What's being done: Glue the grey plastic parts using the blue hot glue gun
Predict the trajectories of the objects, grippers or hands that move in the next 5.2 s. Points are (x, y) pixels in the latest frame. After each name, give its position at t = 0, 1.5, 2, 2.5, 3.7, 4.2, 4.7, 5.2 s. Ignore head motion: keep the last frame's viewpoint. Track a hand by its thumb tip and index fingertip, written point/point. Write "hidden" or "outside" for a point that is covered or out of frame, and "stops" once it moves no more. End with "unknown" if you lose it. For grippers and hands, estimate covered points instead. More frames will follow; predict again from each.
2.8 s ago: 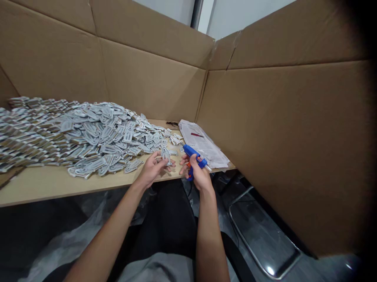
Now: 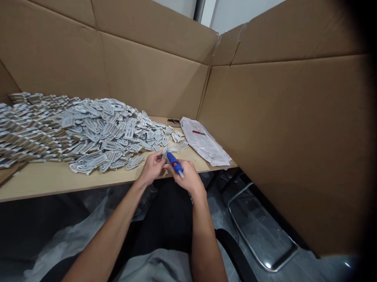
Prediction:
blue hot glue gun: (174, 163) (201, 151) (199, 151) (189, 156) (183, 160) (183, 161) (180, 163) (194, 151)
grey plastic part: (165, 154) (176, 166) (167, 153) (167, 156) (168, 160) (168, 160) (168, 162) (172, 167)
left hand: (172, 158)/(171, 155) (179, 167)/(171, 172) (170, 156)/(166, 157) (171, 155)/(169, 154) (170, 158)/(171, 160) (171, 158)/(171, 162) (170, 160)/(165, 167) (175, 167)/(176, 168)
right hand: (167, 167)/(171, 172) (193, 150)/(187, 158) (191, 152)/(189, 154) (184, 159)/(184, 164) (178, 165)/(182, 170) (176, 167)/(181, 173) (173, 167)/(180, 173) (186, 152)/(185, 156)

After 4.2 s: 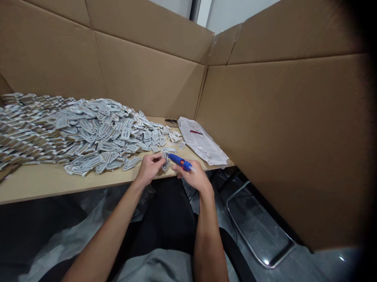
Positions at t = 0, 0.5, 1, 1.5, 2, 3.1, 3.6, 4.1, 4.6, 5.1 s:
blue hot glue gun: (180, 161) (177, 163) (191, 151) (193, 151) (191, 151) (193, 151) (189, 154) (190, 155) (190, 153) (195, 155)
grey plastic part: (166, 161) (165, 162) (169, 167) (170, 173) (171, 176) (173, 177) (172, 177) (171, 178) (174, 180) (171, 165)
left hand: (168, 159)/(168, 162) (167, 160)/(163, 168) (172, 167)/(173, 168) (174, 173)/(174, 177) (175, 176)/(174, 180) (176, 178)/(171, 183) (176, 176)/(172, 182) (178, 177)/(174, 183) (179, 180)/(167, 184) (173, 164)/(171, 169)
right hand: (173, 167)/(178, 173) (170, 167)/(177, 173) (183, 152)/(183, 156) (187, 153)/(181, 164) (183, 152)/(180, 161) (188, 152)/(182, 164) (183, 157)/(183, 163) (184, 158)/(181, 169) (183, 156)/(182, 163) (188, 160)/(187, 167)

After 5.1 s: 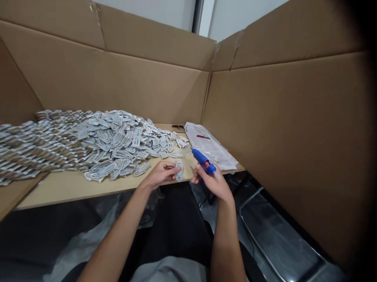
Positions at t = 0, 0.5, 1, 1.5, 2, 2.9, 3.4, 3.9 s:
blue hot glue gun: (203, 161) (209, 159) (207, 161) (182, 160) (176, 161) (183, 159) (185, 160) (187, 163)
grey plastic part: (179, 170) (106, 101) hidden hidden hidden hidden hidden hidden
grey plastic part: (176, 155) (176, 155) (176, 155) (160, 146) (160, 157) (175, 163) (174, 161) (169, 159)
left hand: (181, 170)/(179, 175) (118, 107)/(117, 107) (176, 159)/(178, 153) (164, 142)/(164, 142) (166, 160)/(160, 152) (177, 171)/(177, 157) (178, 164)/(176, 160) (174, 158)/(167, 157)
right hand: (195, 166)/(195, 173) (201, 161)/(201, 168) (198, 163)/(202, 168) (179, 167)/(183, 165) (176, 170)/(177, 164) (179, 162)/(179, 166) (179, 163)/(181, 163) (180, 167)/(182, 170)

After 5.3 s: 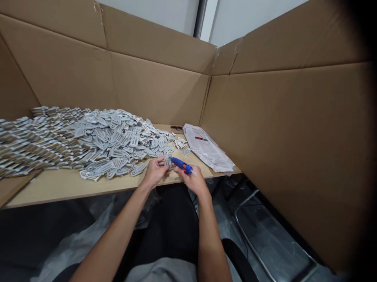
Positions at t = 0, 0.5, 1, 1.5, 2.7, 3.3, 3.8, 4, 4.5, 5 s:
blue hot glue gun: (181, 164) (181, 165) (179, 167) (181, 159) (202, 156) (186, 165) (185, 166) (184, 166) (184, 167) (181, 169)
grey plastic part: (167, 161) (167, 160) (167, 161) (169, 159) (175, 165) (171, 167) stops
left hand: (172, 166)/(173, 159) (171, 167)/(172, 159) (172, 165)/(171, 157) (175, 163)/(171, 163) (179, 167)/(175, 167) (173, 162)/(172, 161) (172, 163)/(171, 165) (172, 163)/(170, 165) (172, 164)/(170, 166) (172, 163)/(169, 170)
right hand: (175, 169)/(175, 171) (175, 169)/(175, 172) (172, 172)/(176, 174) (180, 165)/(181, 164) (194, 158)/(189, 168) (182, 169)/(186, 173) (180, 170)/(185, 176) (180, 171)/(184, 177) (179, 171)/(180, 174) (175, 173)/(183, 178)

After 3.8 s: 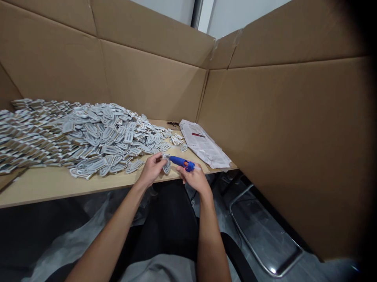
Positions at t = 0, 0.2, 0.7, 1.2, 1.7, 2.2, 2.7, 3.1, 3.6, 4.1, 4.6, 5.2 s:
blue hot glue gun: (181, 163) (181, 163) (181, 163) (178, 165) (179, 156) (196, 152) (192, 154) (193, 155) (193, 156) (192, 154) (193, 159) (201, 158)
grey plastic part: (167, 164) (166, 165) (166, 165) (165, 165) (165, 164) (170, 177) (172, 178) (171, 178) (172, 178) (171, 181) (172, 175) (165, 164)
left hand: (168, 160)/(167, 161) (168, 160)/(167, 162) (168, 160)/(167, 163) (169, 160)/(165, 167) (169, 160)/(167, 165) (177, 175)/(178, 176) (178, 177)/(177, 181) (179, 175)/(177, 181) (178, 176)/(178, 181) (179, 179)/(179, 184) (176, 172)/(177, 178) (168, 158)/(164, 167)
right hand: (177, 167)/(181, 172) (176, 167)/(181, 173) (175, 168)/(177, 171) (171, 170)/(179, 174) (176, 161)/(177, 162) (187, 155)/(180, 164) (184, 155)/(182, 164) (186, 157)/(184, 170) (185, 158)/(186, 164) (184, 157)/(180, 167) (185, 162)/(185, 171) (192, 162)/(190, 175)

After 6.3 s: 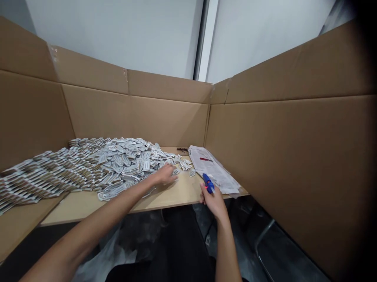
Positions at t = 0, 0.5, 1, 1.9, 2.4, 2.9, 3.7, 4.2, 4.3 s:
blue hot glue gun: (208, 183) (207, 184) (198, 178) (203, 177) (192, 177) (204, 180) (195, 181) stops
grey plastic part: (176, 172) (178, 174) (179, 177) (176, 181) (175, 181) (180, 183) stops
left hand: (177, 178)/(176, 172) (177, 177)/(177, 175) (184, 178)/(182, 182) (183, 180)/(181, 183) (182, 179)/(180, 183) (185, 184)/(183, 184) (190, 187)/(188, 187) (188, 185)/(185, 186) (187, 183)/(184, 185)
right hand: (201, 184)/(203, 190) (201, 184)/(203, 188) (197, 186)/(199, 182) (200, 183)/(203, 182) (193, 186)/(193, 183) (196, 188)/(198, 186) (190, 186)/(192, 184) (188, 185)/(192, 186) (188, 183)/(192, 186)

